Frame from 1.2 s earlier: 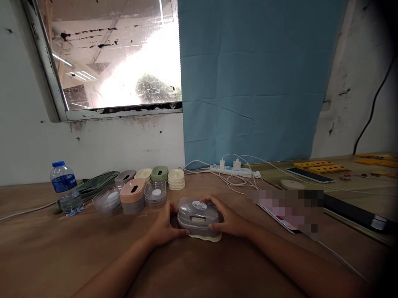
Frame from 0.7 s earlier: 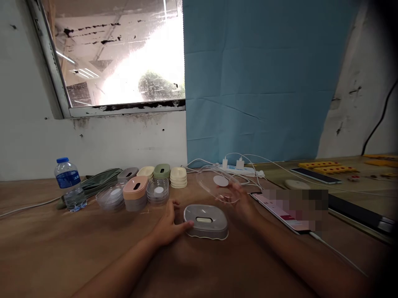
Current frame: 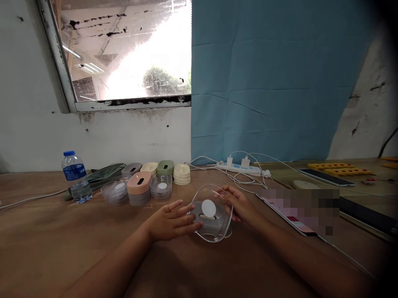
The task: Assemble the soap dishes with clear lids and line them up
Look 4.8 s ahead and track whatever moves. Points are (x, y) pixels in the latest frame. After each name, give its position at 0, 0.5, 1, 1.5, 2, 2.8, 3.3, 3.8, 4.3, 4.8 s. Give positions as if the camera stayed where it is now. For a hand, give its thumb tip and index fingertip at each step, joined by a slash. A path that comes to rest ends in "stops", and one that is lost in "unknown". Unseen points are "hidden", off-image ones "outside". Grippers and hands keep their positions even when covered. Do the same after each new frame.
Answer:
clear plastic lid with sticker: (210, 212) (173, 173) (164, 185) (163, 184) (163, 185) (165, 181) (164, 187) (165, 184) stops
left hand: (186, 225)/(201, 226) (160, 192)/(169, 189) (158, 191)/(162, 192) (158, 187)/(160, 184) (160, 181)/(160, 177) (177, 188)/(166, 178) (177, 180)/(165, 175) (175, 190)/(173, 185) (163, 187)/(164, 190) (164, 189)/(165, 190)
right hand: (220, 195)/(219, 192) (224, 193)/(221, 192) (218, 199)/(218, 201) (217, 203)/(218, 206) (218, 205)/(218, 207) (218, 205)/(219, 207) (219, 205)/(220, 207) (220, 206)/(220, 207) (219, 208)/(218, 209) (223, 223)/(214, 208)

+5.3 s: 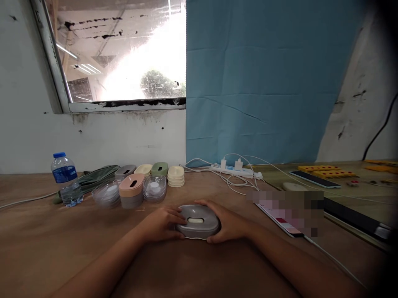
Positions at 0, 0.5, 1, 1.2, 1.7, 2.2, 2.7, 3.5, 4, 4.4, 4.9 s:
grey slotted soap dish tray: (197, 221) (182, 193) (158, 177) (165, 181) (181, 194) (177, 192) stops
cream soap dish base: (197, 238) (202, 220) (199, 210) (200, 200) (197, 174) (174, 171) (175, 168) stops
left hand: (185, 242)/(192, 226) (171, 205)/(172, 201) (147, 188)/(151, 187) (158, 195)/(158, 192) (190, 210)/(186, 205) (180, 207)/(182, 201) (184, 205)/(184, 199) (184, 203)/(184, 192) (165, 209)/(162, 216) (177, 222)/(180, 207) (167, 212)/(164, 217)
right hand: (212, 243)/(197, 203) (216, 237)/(208, 187) (213, 225)/(208, 220) (209, 210)/(207, 208) (202, 182)/(201, 180) (175, 173)/(175, 170) (190, 192)/(186, 186) (216, 194)/(216, 208) (220, 193)/(223, 202) (221, 192)/(225, 202) (221, 192)/(225, 200)

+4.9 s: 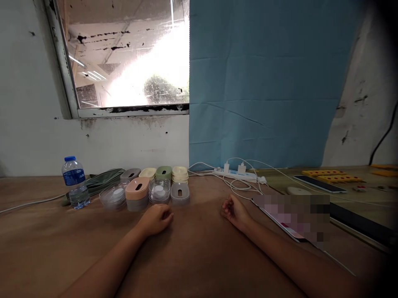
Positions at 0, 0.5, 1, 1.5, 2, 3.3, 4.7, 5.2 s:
cream soap dish base: (180, 171) (180, 171) (180, 171) (180, 171) (180, 171) (180, 171) (180, 170) (186, 222)
left hand: (172, 215)/(169, 220) (163, 217)/(159, 224) stops
right hand: (226, 196)/(230, 204) (225, 198)/(229, 204) (225, 197)/(229, 204) (224, 195)/(227, 205) (221, 198)/(221, 211) (222, 199)/(220, 209) (183, 177)/(183, 174) (209, 235)/(204, 227)

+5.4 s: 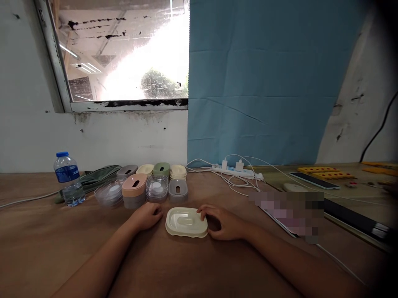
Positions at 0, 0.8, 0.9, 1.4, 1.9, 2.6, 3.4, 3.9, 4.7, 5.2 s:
clear plastic lid with sticker: (157, 185) (157, 185) (157, 185) (157, 185) (157, 185) (157, 185) (157, 185) (160, 185) (191, 200) (197, 208)
grey slotted soap dish tray: (178, 190) (178, 189) (179, 189) (178, 196) (193, 210) (200, 225) stops
cream soap dish base: (186, 222) (197, 231) (198, 230) (200, 229) (200, 235) (198, 244) stops
left hand: (162, 212)/(158, 218) (178, 200)/(184, 191) (180, 200)/(183, 189) (181, 210)/(183, 204) (180, 227)/(184, 217) (182, 241)/(187, 230) (183, 240)/(187, 224) (153, 196)/(160, 191) (167, 199)/(169, 197) (176, 209)/(176, 206)
right hand: (211, 232)/(203, 223) (211, 234)/(216, 228) (210, 233)/(215, 228) (211, 226)/(207, 216) (214, 230)/(203, 199) (219, 247)/(198, 210) (214, 248)/(196, 209) (214, 248)/(197, 209) (207, 220)/(206, 194) (214, 225)/(206, 198)

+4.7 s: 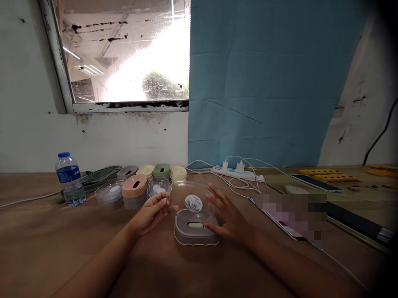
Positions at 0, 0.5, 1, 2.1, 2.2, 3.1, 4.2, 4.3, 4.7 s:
clear plastic lid with sticker: (190, 201) (197, 209) (195, 219) (201, 207) (201, 206) (211, 173) (214, 174) stops
grey slotted soap dish tray: (197, 226) (197, 226) (195, 228) (201, 213) (201, 212) (210, 177) (214, 179) stops
cream soap dish base: (197, 243) (197, 243) (195, 245) (199, 223) (199, 222) hidden hidden hidden hidden
cream soap dish base: (178, 171) (178, 171) (178, 171) (178, 171) (178, 171) (178, 171) (191, 193) (190, 213) (191, 227)
left hand: (167, 200)/(169, 198) (175, 210)/(175, 207) (175, 219)/(182, 209) (171, 223)/(181, 212) (171, 222)/(181, 212) (166, 216)/(174, 214) (144, 192)/(146, 188) (142, 191)/(143, 185) (140, 191)/(141, 185)
right hand: (207, 222)/(205, 195) (213, 227)/(206, 199) (217, 251)/(202, 212) (214, 229)/(201, 201) (213, 229)/(200, 201) (211, 182)/(213, 173) (205, 206)/(204, 202) (210, 223)/(208, 217) (216, 243)/(207, 229)

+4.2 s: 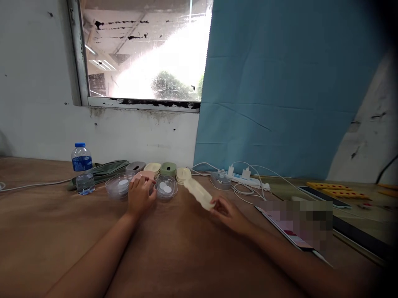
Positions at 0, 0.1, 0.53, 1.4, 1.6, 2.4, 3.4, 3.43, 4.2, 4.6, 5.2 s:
cream soap dish base: (199, 194) (198, 212) (199, 226) (199, 239) (199, 239) (199, 239) (199, 239) (199, 239) (202, 233) (214, 191) hidden
pink slotted soap dish tray: (144, 178) (144, 179) (144, 179) (199, 222) (199, 223) (198, 223) (198, 225) (198, 225) (204, 221) (216, 184) (219, 177)
clear plastic lid with sticker: (166, 187) (166, 187) (166, 187) (166, 187) (166, 187) (168, 180) (198, 212) (198, 214) (204, 212) (217, 179) (219, 173)
left hand: (153, 187)/(155, 184) (152, 187)/(152, 181) (149, 187)/(149, 181) (183, 233)/(191, 226) (183, 228)/(191, 222) (165, 185)/(166, 182) (179, 207)/(174, 212) (180, 209)/(174, 213) (175, 209)/(173, 210) stops
right hand: (212, 208)/(211, 204) (216, 224)/(214, 218) (222, 243)/(213, 229) (224, 251)/(205, 217) (223, 253)/(204, 223) (224, 253)/(205, 218) (214, 235)/(204, 206) (215, 236)/(204, 207) (219, 243)/(209, 210) (218, 193)/(224, 179) (214, 176)/(222, 167)

